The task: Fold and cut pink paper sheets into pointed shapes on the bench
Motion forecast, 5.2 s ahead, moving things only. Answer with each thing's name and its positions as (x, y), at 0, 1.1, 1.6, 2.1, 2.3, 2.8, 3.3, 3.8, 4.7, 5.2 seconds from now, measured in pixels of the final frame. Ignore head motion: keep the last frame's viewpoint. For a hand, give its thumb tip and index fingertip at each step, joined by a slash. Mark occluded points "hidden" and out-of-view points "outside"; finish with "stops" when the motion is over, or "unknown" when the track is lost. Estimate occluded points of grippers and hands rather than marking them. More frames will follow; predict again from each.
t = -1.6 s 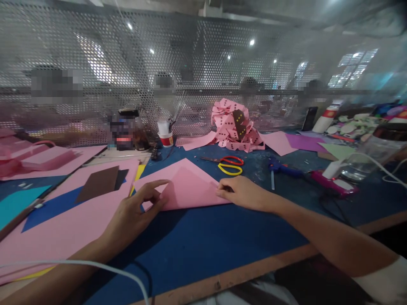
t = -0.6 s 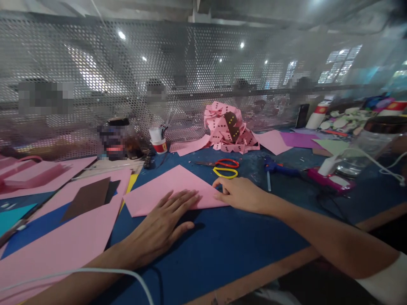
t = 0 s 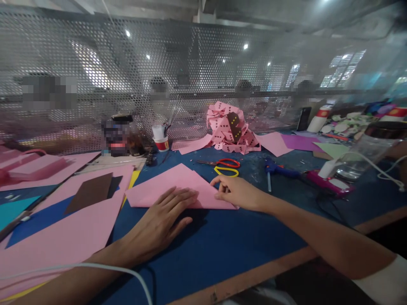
folded pink paper sheet: (179, 188) (172, 195) stops
left hand: (190, 219)/(200, 200) (191, 225)/(201, 207) (192, 225)/(200, 204) (201, 225)/(201, 199) (206, 221)/(204, 196) (205, 217)/(202, 193) stops
right hand: (216, 196)/(212, 188) (218, 196)/(215, 193) (218, 196)/(216, 195) (221, 197)/(219, 195) (229, 200)/(224, 197) (234, 194)/(228, 195) (234, 194)/(234, 200) (235, 202)/(237, 204) (236, 202)/(242, 207) (236, 204)/(243, 208)

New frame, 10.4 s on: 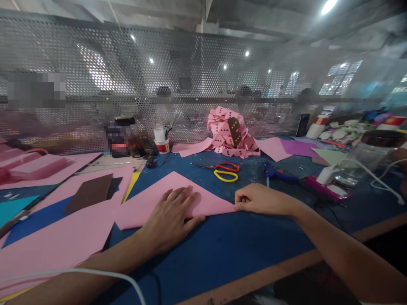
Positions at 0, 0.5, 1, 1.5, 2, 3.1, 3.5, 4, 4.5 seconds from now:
right hand: (237, 207)/(242, 210) (238, 207)/(242, 211) (238, 202)/(242, 210) (241, 210)/(241, 209) (243, 209)/(243, 212) (245, 207)/(241, 210) (247, 208)/(240, 209) (246, 207)/(242, 209) (228, 213)/(218, 203)

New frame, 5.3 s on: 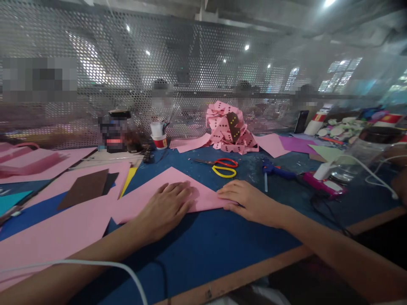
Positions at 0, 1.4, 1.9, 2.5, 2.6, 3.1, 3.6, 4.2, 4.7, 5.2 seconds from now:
left hand: (191, 201)/(196, 191) (191, 205)/(197, 194) (190, 208)/(196, 191) (191, 210)/(196, 190) (190, 210)/(196, 191) (191, 211)/(196, 191) (194, 211)/(195, 188) stops
right hand: (226, 208)/(217, 198) (204, 227)/(193, 213) (204, 227)/(194, 214) (204, 228)/(195, 214) (204, 228)/(195, 215) (205, 226)/(195, 215) (199, 211)/(200, 209) (203, 210)/(203, 209) (209, 209)/(206, 208) (217, 208)/(212, 207)

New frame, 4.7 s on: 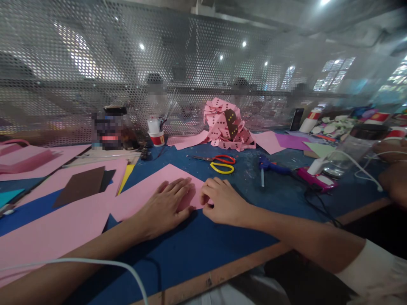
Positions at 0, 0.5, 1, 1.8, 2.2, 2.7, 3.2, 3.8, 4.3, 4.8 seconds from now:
left hand: (192, 207)/(194, 186) (193, 207)/(195, 187) (193, 207)/(195, 186) (194, 207)/(194, 185) (193, 207)/(194, 186) (185, 208)/(195, 210) (182, 211)/(192, 214) (172, 214)/(184, 216) (182, 206)/(180, 207) (178, 208)/(182, 205)
right hand: (208, 204)/(205, 203) (216, 203)/(210, 201) (226, 201)/(218, 200) (240, 200)/(226, 200) (222, 191)/(211, 197) (211, 198)/(201, 205) stops

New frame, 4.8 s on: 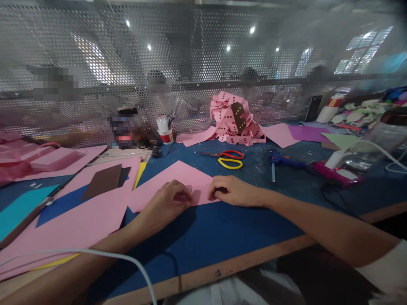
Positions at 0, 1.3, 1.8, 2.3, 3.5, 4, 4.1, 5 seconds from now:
left hand: (187, 202)/(191, 199) (170, 205)/(178, 199) (161, 206)/(171, 202) (156, 208)/(167, 203) (144, 211)/(158, 206) (143, 212)/(155, 208) unknown

